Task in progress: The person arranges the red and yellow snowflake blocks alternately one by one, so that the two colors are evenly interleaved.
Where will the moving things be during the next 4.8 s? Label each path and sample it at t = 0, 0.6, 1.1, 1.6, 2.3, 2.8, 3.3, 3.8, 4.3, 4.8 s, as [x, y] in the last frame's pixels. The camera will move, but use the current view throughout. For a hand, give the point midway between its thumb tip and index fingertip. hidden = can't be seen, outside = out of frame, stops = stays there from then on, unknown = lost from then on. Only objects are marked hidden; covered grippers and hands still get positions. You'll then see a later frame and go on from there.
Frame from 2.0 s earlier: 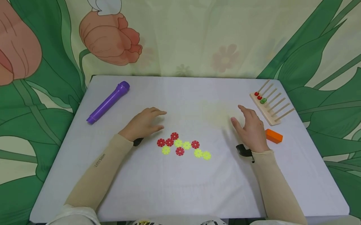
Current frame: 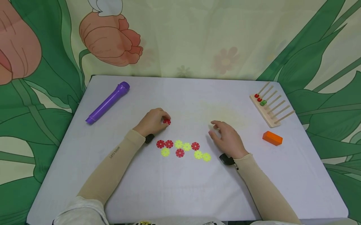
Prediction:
red snowflake block: [167, 121] [160, 113] [157, 110] [157, 110] [157, 110] [157, 110] [158, 111] [159, 111] hidden hidden
yellow snowflake block: [179, 144] [179, 144] [179, 144] [178, 145] [178, 134] [171, 118] [165, 111] stops
left hand: [170, 123] [163, 114] [159, 111] [159, 111] [160, 111] [160, 111] [161, 112] [165, 111] [169, 111] [169, 112]
right hand: [212, 128] [197, 135] [183, 142] [179, 147] [178, 137] [171, 119] [165, 111] [170, 112] [179, 136] [198, 148]

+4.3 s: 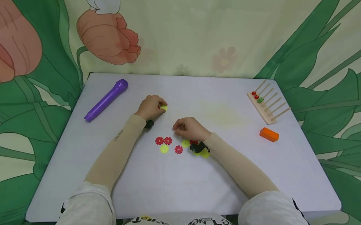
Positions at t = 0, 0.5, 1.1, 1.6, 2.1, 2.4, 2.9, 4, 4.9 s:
red snowflake block: [194, 142] [197, 142] [196, 132] [180, 116] [172, 109] stops
yellow snowflake block: [186, 144] [186, 144] [186, 144] [186, 144] [186, 144] [186, 144] [186, 144] [188, 144] [183, 117]
left hand: [167, 109] [167, 109] [167, 109] [167, 109] [167, 109] [168, 109] [173, 109] stops
right hand: [176, 133] [195, 145] [196, 134] [180, 117] [172, 109] [171, 109] [178, 116] [189, 145] [183, 118]

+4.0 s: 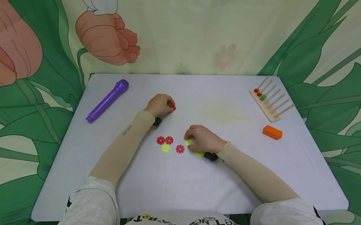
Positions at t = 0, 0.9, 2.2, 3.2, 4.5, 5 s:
yellow snowflake block: [189, 143] [184, 116] [180, 108] stops
red snowflake block: [180, 149] [180, 149] [180, 149] [180, 149] [186, 114] [186, 109]
left hand: [175, 108] [175, 108] [176, 107] [183, 108] stops
right hand: [189, 144] [184, 117] [184, 114] [182, 152] [188, 116] [188, 109]

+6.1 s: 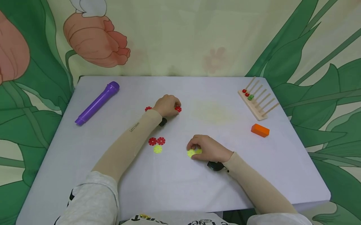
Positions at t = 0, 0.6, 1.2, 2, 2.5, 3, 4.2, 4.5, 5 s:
yellow snowflake block: [191, 153] [190, 143] [187, 118] [185, 109] stops
red snowflake block: [161, 141] [161, 141] [161, 141] [161, 141] [161, 141] [162, 141] [189, 117] [193, 111] [191, 110]
right hand: [192, 155] [191, 144] [188, 119] [186, 109] [165, 140] [164, 143] [191, 119] [194, 112] [193, 110]

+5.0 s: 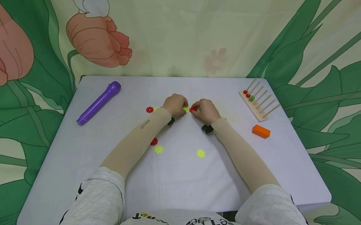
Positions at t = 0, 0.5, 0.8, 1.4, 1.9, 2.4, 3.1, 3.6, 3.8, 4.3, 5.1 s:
yellow snowflake block: [201, 153] [201, 153] [201, 153] [200, 151] [197, 142] [201, 118] [199, 111] stops
red snowflake block: [154, 142] [154, 142] [154, 142] [154, 142] [154, 142] [154, 142] [154, 142] hidden hidden hidden [163, 139]
left hand: [188, 109] [192, 110] [193, 111] [194, 110] [194, 110] [194, 110] [194, 110] [195, 110] stops
right hand: [194, 110] [198, 135] [202, 153] [203, 153] [200, 144] [203, 118] [202, 110] [196, 122] [181, 134] [156, 142] [165, 141]

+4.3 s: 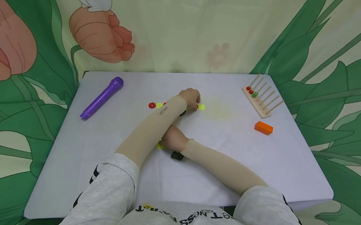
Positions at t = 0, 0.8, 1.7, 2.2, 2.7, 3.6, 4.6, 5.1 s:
red snowflake block: hidden [165, 135] [206, 113] [209, 107] stops
yellow snowflake block: [160, 146] [160, 146] [160, 146] [160, 146] [160, 146] [160, 151] [198, 132] [215, 113]
left hand: [199, 106] [199, 106] [199, 106] [198, 106] [198, 106] [205, 107] [210, 108] [211, 107]
right hand: [158, 138] [167, 137] [207, 114] [209, 108] [197, 117] [161, 152] [198, 134] [216, 114]

